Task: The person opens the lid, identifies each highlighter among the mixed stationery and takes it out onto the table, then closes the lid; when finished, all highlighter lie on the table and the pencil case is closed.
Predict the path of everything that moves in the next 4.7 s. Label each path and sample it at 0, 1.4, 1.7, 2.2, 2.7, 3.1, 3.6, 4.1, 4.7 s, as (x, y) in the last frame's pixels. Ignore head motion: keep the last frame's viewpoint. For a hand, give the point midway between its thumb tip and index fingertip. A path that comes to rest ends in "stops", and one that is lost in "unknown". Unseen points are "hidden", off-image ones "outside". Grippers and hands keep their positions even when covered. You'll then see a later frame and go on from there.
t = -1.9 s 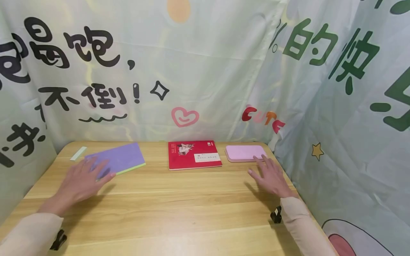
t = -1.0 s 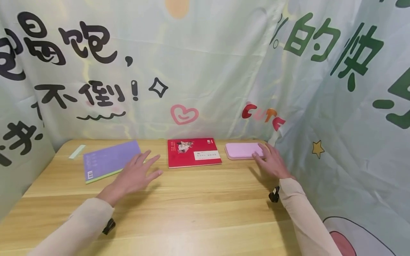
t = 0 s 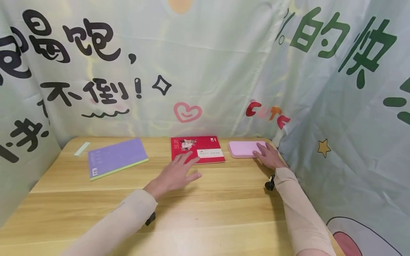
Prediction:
pink pencil case: (248, 149) (256, 170) (255, 174) (252, 177) (238, 180) (217, 179) (198, 179) stops
left hand: (202, 168) (245, 175) (248, 180) (242, 181) (226, 183) (204, 182) (185, 183) stops
right hand: (259, 148) (271, 171) (271, 175) (270, 179) (257, 181) (237, 180) (218, 180) (215, 183) (214, 183)

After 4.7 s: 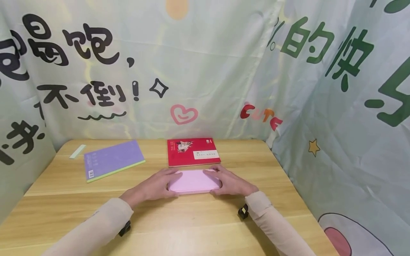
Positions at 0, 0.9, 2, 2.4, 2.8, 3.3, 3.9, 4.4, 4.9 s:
left hand: (183, 186) (183, 177) (171, 164) (179, 181) (178, 186) (179, 188) (178, 185) (179, 187) (180, 188)
right hand: (210, 183) (211, 177) (214, 173) (214, 177) (214, 179) stops

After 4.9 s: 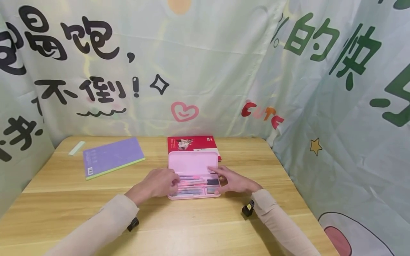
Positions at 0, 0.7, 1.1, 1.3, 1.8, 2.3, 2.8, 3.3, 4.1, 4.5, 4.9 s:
orange-pink highlighter: hidden hidden hidden hidden (183, 176) (155, 168) (147, 171) stops
left hand: (181, 186) (184, 187) (184, 187) (184, 186) (174, 178) (147, 169) (138, 172) (140, 174) (139, 173) (146, 170) (169, 178)

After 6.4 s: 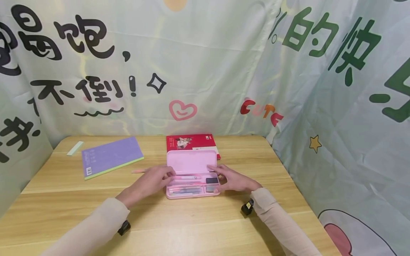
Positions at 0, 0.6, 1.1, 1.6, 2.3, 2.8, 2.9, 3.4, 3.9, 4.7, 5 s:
peach and white highlighter: (181, 176) (156, 170) (148, 176) stops
purple and pink highlighter: hidden hidden hidden hidden hidden hidden hidden (184, 177) (187, 177) (176, 174) (158, 173)
left hand: (177, 180) (148, 172) (138, 177) (137, 179) (137, 179) (149, 174) (155, 174) (176, 180) (180, 182) (171, 177) (154, 175)

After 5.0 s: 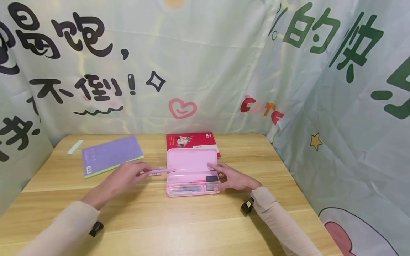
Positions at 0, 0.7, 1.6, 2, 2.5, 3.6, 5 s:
purple and pink highlighter: (157, 171) (144, 182) (138, 184) stops
gray-purple highlighter: hidden hidden hidden hidden (184, 188) (170, 181) (141, 192)
left hand: (154, 174) (135, 183) (143, 179) (162, 183) (178, 193) (161, 183) (135, 195)

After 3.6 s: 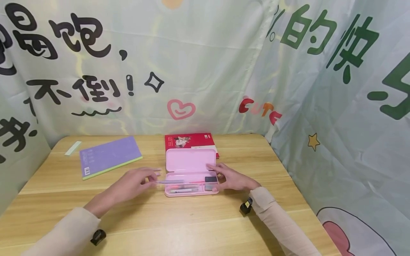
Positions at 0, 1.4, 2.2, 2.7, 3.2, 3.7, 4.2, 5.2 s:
gray-purple highlighter: (169, 182) (141, 192) (139, 192) (139, 192) (139, 192) (139, 192) (139, 192) hidden
left hand: (160, 184) (134, 196) (135, 193) (156, 188) (176, 193) (178, 194) (176, 194) (172, 189)

